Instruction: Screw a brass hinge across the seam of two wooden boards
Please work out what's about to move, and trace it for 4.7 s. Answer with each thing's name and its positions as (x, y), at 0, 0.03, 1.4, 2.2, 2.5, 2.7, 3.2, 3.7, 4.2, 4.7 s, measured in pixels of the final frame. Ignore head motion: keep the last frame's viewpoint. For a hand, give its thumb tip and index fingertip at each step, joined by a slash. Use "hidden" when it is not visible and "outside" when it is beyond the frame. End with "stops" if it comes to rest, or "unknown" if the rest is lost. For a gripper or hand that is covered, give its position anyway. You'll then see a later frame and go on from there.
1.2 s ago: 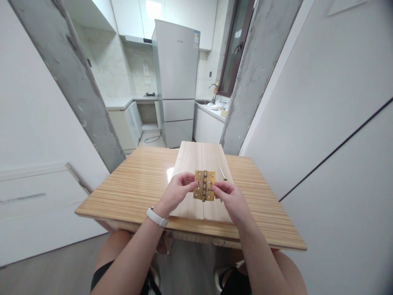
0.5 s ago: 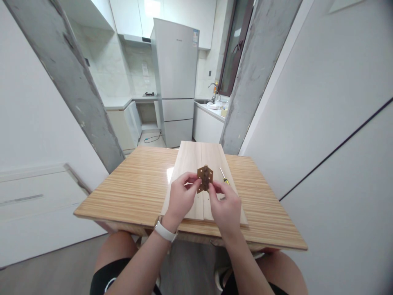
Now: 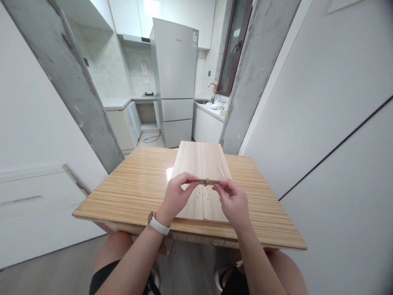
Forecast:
brass hinge: (207, 182) (207, 183) (206, 186) (203, 190) (204, 182) (204, 181) (204, 189) stops
left hand: (199, 183)/(199, 183) (198, 183)/(200, 184) (196, 187)/(196, 189) (199, 187)/(196, 185) (200, 180)/(197, 178) (201, 179)/(197, 177) (200, 187)/(197, 183) (196, 186)/(196, 184) (199, 192)/(199, 179) (200, 198)/(200, 176)
right hand: (216, 185)/(215, 185) (217, 185)/(215, 184) (216, 190)/(213, 192) (207, 189)/(211, 195) (210, 181)/(213, 187) (210, 181)/(211, 185) (210, 187)/(211, 192) (210, 188)/(211, 191) (208, 195)/(207, 191) (205, 198)/(200, 191)

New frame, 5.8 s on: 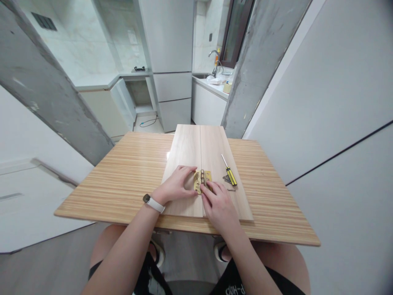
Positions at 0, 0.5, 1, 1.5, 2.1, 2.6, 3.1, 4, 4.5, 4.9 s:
yellow and black screwdriver: (229, 170) (229, 170) (229, 170) (229, 170) (229, 170) (229, 170) (229, 170) (229, 170) (228, 168) (241, 157)
small metal screw: (232, 190) (232, 190) (232, 190) (232, 190) (232, 190) (232, 190) (232, 190) (204, 180) (196, 170) (199, 170)
left hand: (197, 193)/(199, 169) (197, 193)/(199, 169) (197, 193)/(199, 170) (196, 193)/(199, 170) (196, 193)/(199, 169) (197, 195)/(199, 170) (194, 188)/(197, 169) (202, 184)/(205, 181) (196, 170)/(198, 169) (198, 170)/(200, 169)
right hand: (204, 194)/(199, 186) (204, 195)/(200, 187) (204, 194)/(200, 186) (209, 194)/(210, 183) (211, 194)/(211, 184) (222, 190)/(222, 185) (237, 193)/(234, 195) (213, 181)/(212, 180) (229, 173)/(234, 181) (242, 162)/(248, 165)

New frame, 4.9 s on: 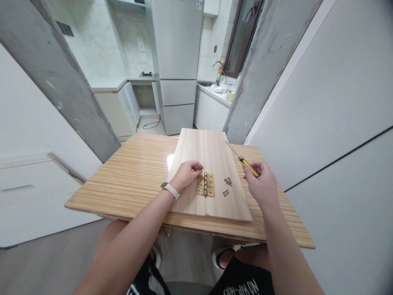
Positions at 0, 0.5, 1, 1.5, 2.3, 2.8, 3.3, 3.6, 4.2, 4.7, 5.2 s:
yellow and black screwdriver: (243, 161) (238, 164) (241, 166) (214, 158) (207, 157) (203, 156) stops
right hand: (244, 165)/(249, 168) (241, 167)/(246, 170) (243, 161)/(245, 160) (224, 137)/(218, 151) (208, 140)/(208, 152) (206, 143)/(199, 142) (202, 148)/(203, 146) (200, 148)/(208, 148) (201, 154)/(197, 149) (197, 150)/(205, 150) (203, 149)/(201, 145)

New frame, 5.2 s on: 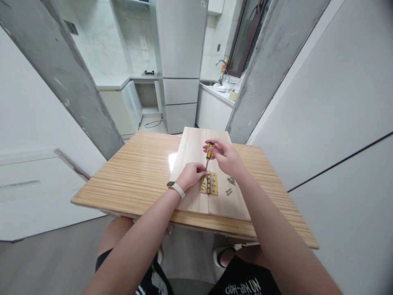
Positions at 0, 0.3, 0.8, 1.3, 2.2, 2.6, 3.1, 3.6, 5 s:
right hand: (209, 147)/(206, 144) (208, 148)/(208, 143) (207, 147)/(211, 145) (211, 149)/(207, 143) (209, 148)/(209, 142) (211, 150)/(211, 146) (207, 149)/(213, 148) (212, 151)/(205, 143) (210, 150)/(206, 144)

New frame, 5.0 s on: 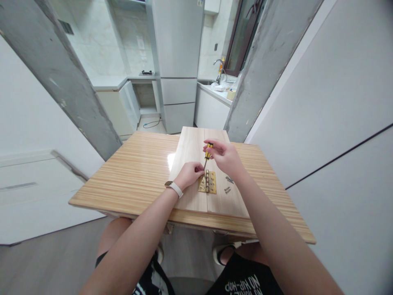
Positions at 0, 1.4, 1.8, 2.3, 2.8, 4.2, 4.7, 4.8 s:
right hand: (207, 149)/(203, 143) (205, 149)/(203, 144) (203, 148)/(208, 147) (204, 148)/(205, 142) (206, 149)/(203, 143) (205, 149)/(202, 144) (203, 148)/(210, 149) (203, 148)/(211, 149)

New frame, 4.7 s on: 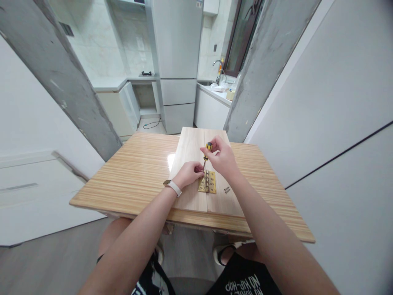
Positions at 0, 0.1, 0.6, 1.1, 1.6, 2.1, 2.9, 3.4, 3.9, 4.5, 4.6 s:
right hand: (202, 148)/(210, 149) (202, 148)/(210, 149) (206, 148)/(200, 141) (199, 150)/(198, 143) (200, 149)/(199, 143) (200, 150)/(197, 145) (202, 143)/(197, 147) (196, 147)/(201, 147) (204, 144)/(197, 151) (195, 149)/(203, 151) (195, 149)/(205, 151)

